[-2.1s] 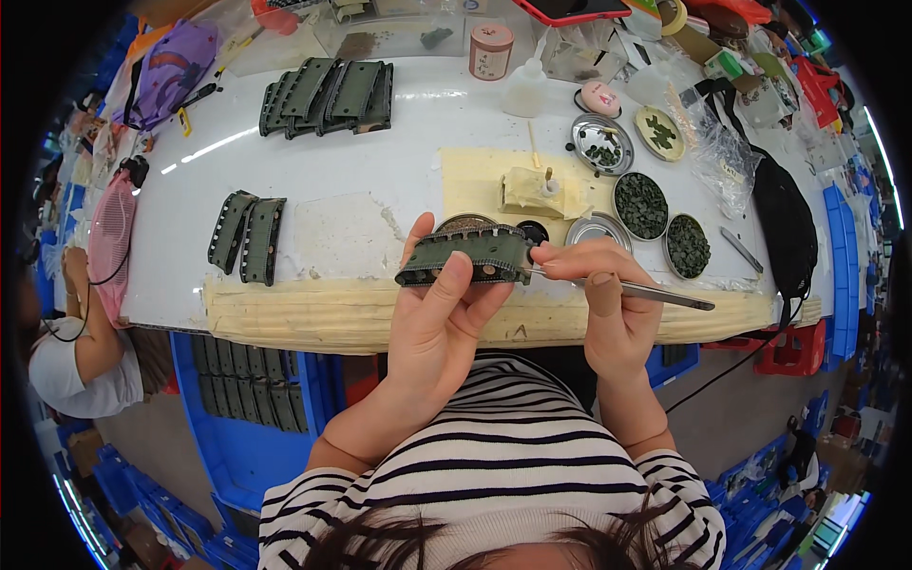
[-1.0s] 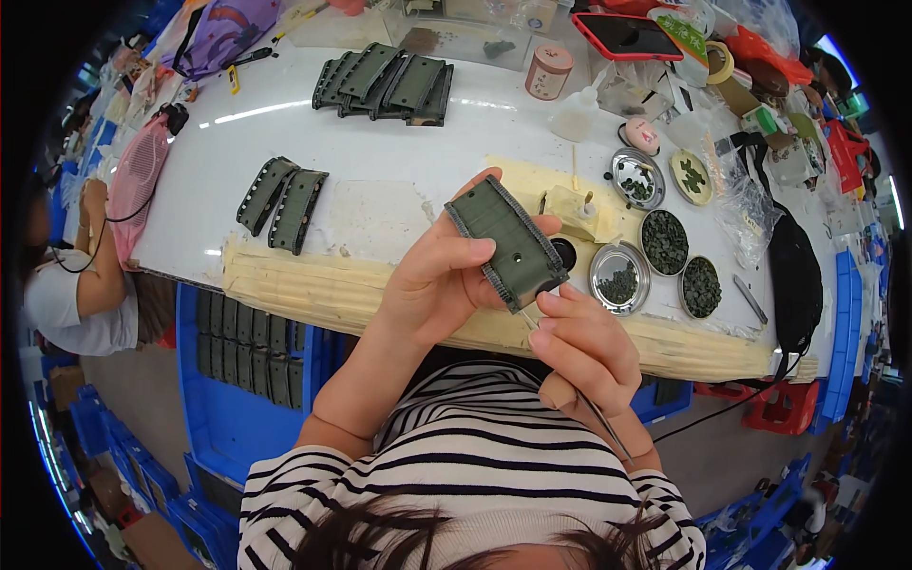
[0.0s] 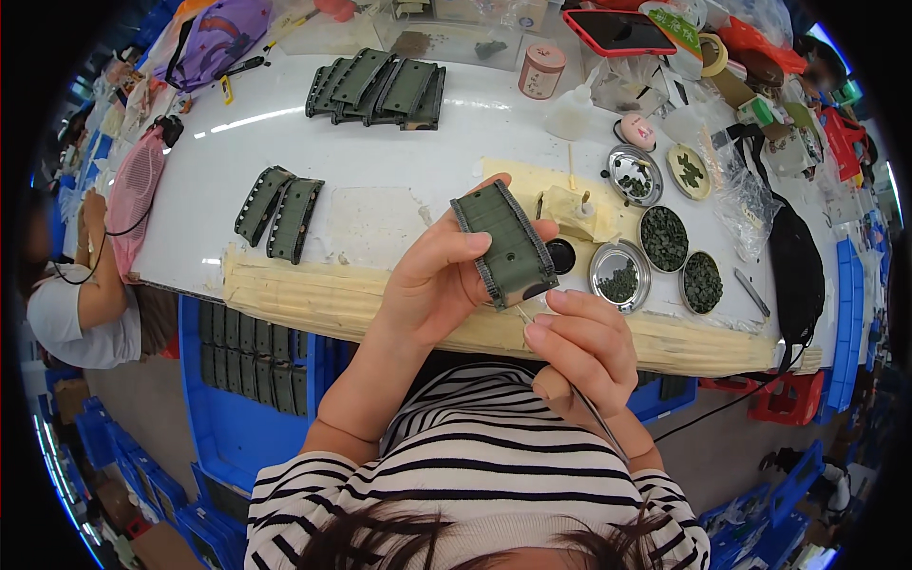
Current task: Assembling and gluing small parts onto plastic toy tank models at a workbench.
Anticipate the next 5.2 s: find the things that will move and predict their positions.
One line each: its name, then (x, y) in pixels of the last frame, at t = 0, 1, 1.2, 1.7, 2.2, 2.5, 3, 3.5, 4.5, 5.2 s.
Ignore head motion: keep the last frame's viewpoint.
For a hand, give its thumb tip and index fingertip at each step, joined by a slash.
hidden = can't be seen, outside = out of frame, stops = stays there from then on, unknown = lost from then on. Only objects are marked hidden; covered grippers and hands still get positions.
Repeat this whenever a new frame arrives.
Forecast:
green camouflage toy tank hull: (504, 244) (509, 243) (511, 244) (509, 245) (507, 242) (506, 242) (509, 239) (523, 249) (527, 293) (537, 306)
metal tweezers: (580, 395) (578, 378) (582, 377) (583, 377) (577, 383) (574, 387) (635, 376) (628, 284) (613, 238) (633, 289)
thin glue applicator needle: (586, 197) (586, 197) (586, 197) (586, 197) (586, 197) (586, 197) (586, 197) hidden hidden (589, 242)
left hand: (476, 235)/(507, 180) (485, 231)/(516, 184) (487, 232)/(517, 185) (487, 233)/(516, 187) (482, 233)/(502, 183) (482, 235)/(499, 180) (447, 213)/(499, 185) (455, 224)/(544, 238) (477, 258)/(571, 285) (491, 271)/(580, 297)
right hand: (509, 380)/(527, 330) (515, 363)/(522, 317) (518, 362)/(523, 318) (520, 357)/(525, 318) (521, 352)/(528, 318) (520, 353)/(529, 317) (598, 378)/(597, 323) (544, 280)/(593, 268) (596, 208)/(604, 190) (591, 248)/(592, 235)

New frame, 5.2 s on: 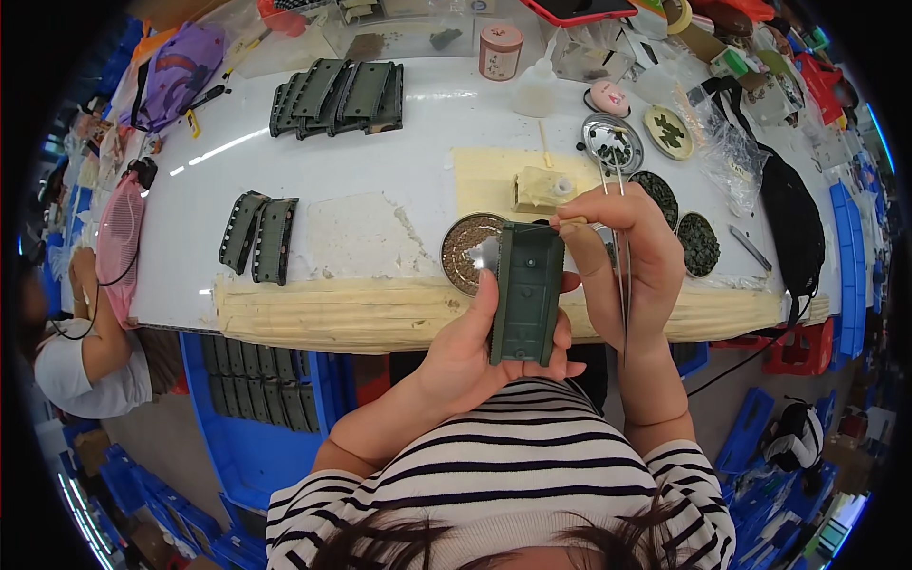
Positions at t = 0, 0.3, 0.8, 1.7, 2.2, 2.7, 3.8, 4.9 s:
green camouflage toy tank hull: (526, 294) (526, 294) (522, 292) (493, 282) (486, 286) (483, 288) (478, 265) (498, 281)
metal tweezers: (621, 264) (616, 260) (657, 250) (681, 228) (672, 223) (698, 260) (576, 346) (569, 326)
thin glue applicator needle: (567, 221) (561, 221) (595, 187) (562, 173) stops
left hand: (473, 264)/(569, 278) (473, 266)/(568, 279) (469, 265)/(565, 276) (481, 274)/(504, 257) (484, 293)/(495, 268) (494, 290)/(473, 225) (481, 266)/(503, 266) (504, 301)/(473, 222)
right hand: (572, 226)/(570, 213) (566, 227)/(565, 214) (611, 190)/(618, 180) (674, 205)/(673, 199) (674, 211)/(679, 201) (648, 226)/(650, 204) (514, 279)/(507, 260) (552, 263)/(548, 235)

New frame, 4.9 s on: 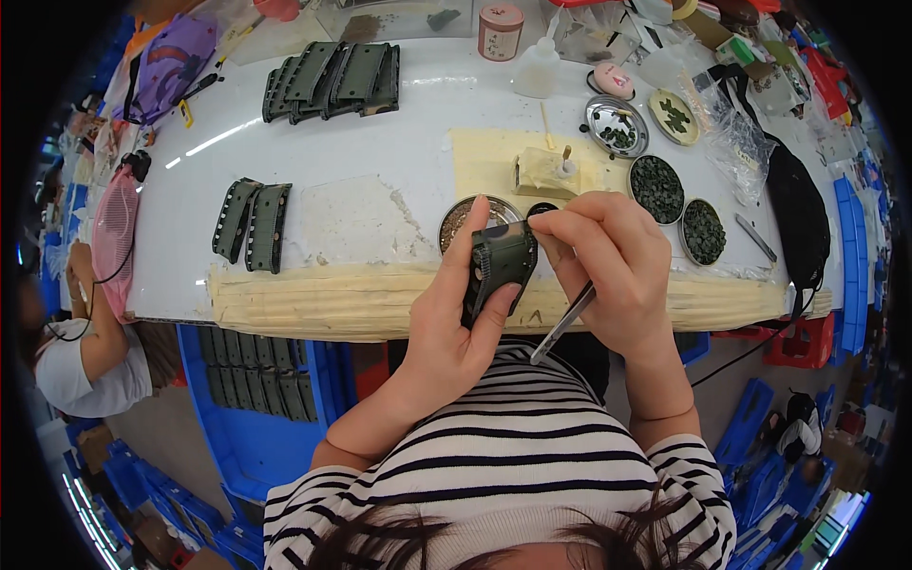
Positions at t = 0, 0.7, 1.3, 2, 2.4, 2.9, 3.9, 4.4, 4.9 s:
green camouflage toy tank hull: (499, 266) (501, 272) (503, 276) (490, 265) (484, 269) (497, 272) (484, 243) (478, 237) (464, 237)
metal tweezers: (573, 313) (586, 323) (603, 320) (714, 250) (698, 245) (719, 280) (604, 331) (581, 319) (588, 321)
left hand: (505, 287)/(473, 204) (507, 292)/(480, 209) (513, 296)/(481, 211) (505, 274)/(482, 205) (498, 278)/(479, 211) (508, 281)/(458, 196) (514, 272)/(520, 265) (488, 265)/(505, 260) (488, 257)/(503, 255)
right hand: (556, 248)/(552, 218) (540, 263)/(546, 235) (549, 266)/(559, 238) (701, 229)/(706, 224) (702, 230)/(704, 224) (680, 238)/(683, 226) (550, 272)/(545, 254) (511, 273)/(505, 252) (521, 271)/(521, 242)

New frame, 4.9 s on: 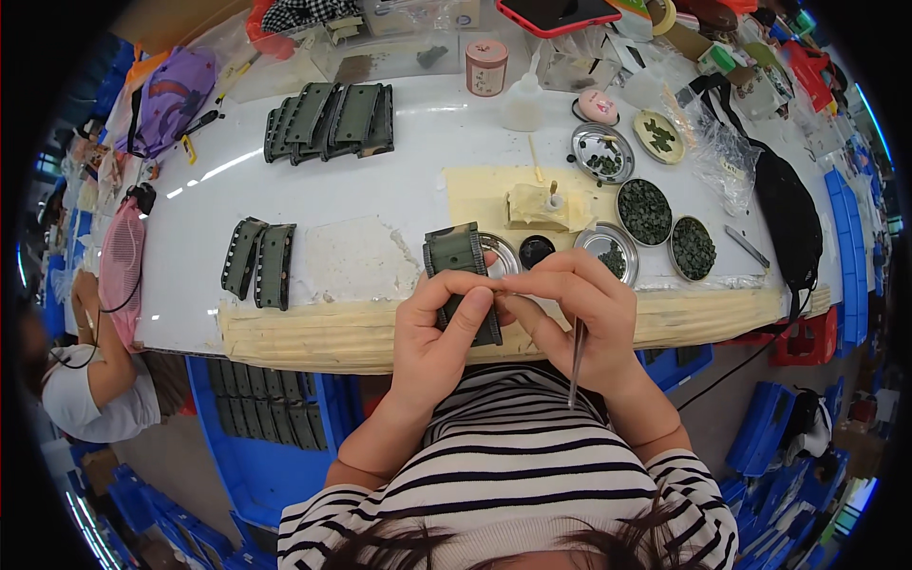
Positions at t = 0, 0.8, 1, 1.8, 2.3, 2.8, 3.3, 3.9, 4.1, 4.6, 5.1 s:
green camouflage toy tank hull: (460, 274) (474, 285) (480, 286) (504, 308) (509, 313) (511, 312) (515, 306) (492, 298) (478, 296) (482, 304) (495, 315)
metal tweezers: (579, 346) (563, 364) (555, 382) (572, 351) (568, 361) (569, 370) (606, 366) (652, 287) (616, 241) (621, 235) (655, 260)
thin glue applicator needle: (553, 188) (553, 188) (553, 188) (553, 188) (553, 188) (553, 188) (553, 188) (553, 188) (553, 188) (565, 187) (548, 227)
left hand: (483, 292)/(497, 288) (485, 300)/(492, 307) (484, 301)/(491, 314) (512, 326)/(473, 237) (508, 327)/(492, 246) (509, 328)/(499, 249) (517, 326)/(492, 240) (500, 315)/(497, 244) (489, 303)/(488, 241) (447, 267)/(495, 241) (464, 275)/(514, 248)
right hand: (515, 303)/(512, 277) (509, 314)/(515, 298) (519, 324)/(512, 305) (526, 290)/(532, 269) (538, 307)/(530, 277) (541, 319)/(530, 279) (543, 310)/(556, 277) (603, 229)/(605, 209) (580, 200)/(577, 180) (587, 184)/(590, 172) (577, 217)/(559, 205)

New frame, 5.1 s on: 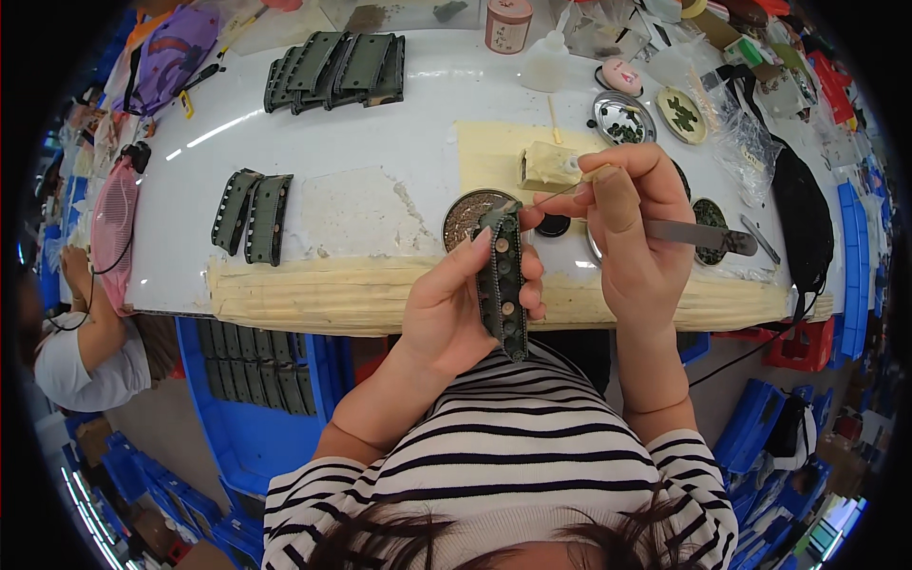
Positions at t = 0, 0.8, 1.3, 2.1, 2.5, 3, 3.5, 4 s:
green camouflage toy tank hull: (503, 279) (503, 281) (492, 250) (500, 258) (499, 256) (493, 244) (498, 248) (319, 227)
metal tweezers: (684, 234) (677, 230) (621, 205) (672, 253) (686, 236) (609, 196) (656, 259) (664, 285)
thin glue applicator needle: (573, 185) (563, 183) (580, 156) (572, 203) (585, 190) (577, 154) stops
left hand: (472, 233)/(529, 208) (471, 232)/(529, 209) (460, 222)/(484, 182) (531, 274)/(506, 219) (527, 272)/(504, 216) (439, 229)/(499, 196) (446, 246)/(501, 200) (353, 233)/(298, 200)
right hand: (604, 177)/(584, 164) (598, 175)/(581, 166) (590, 157)/(596, 146) (595, 198)/(579, 182) (619, 175)/(602, 163) (586, 157)/(591, 141) (603, 194)/(610, 162) (616, 217)/(616, 198)

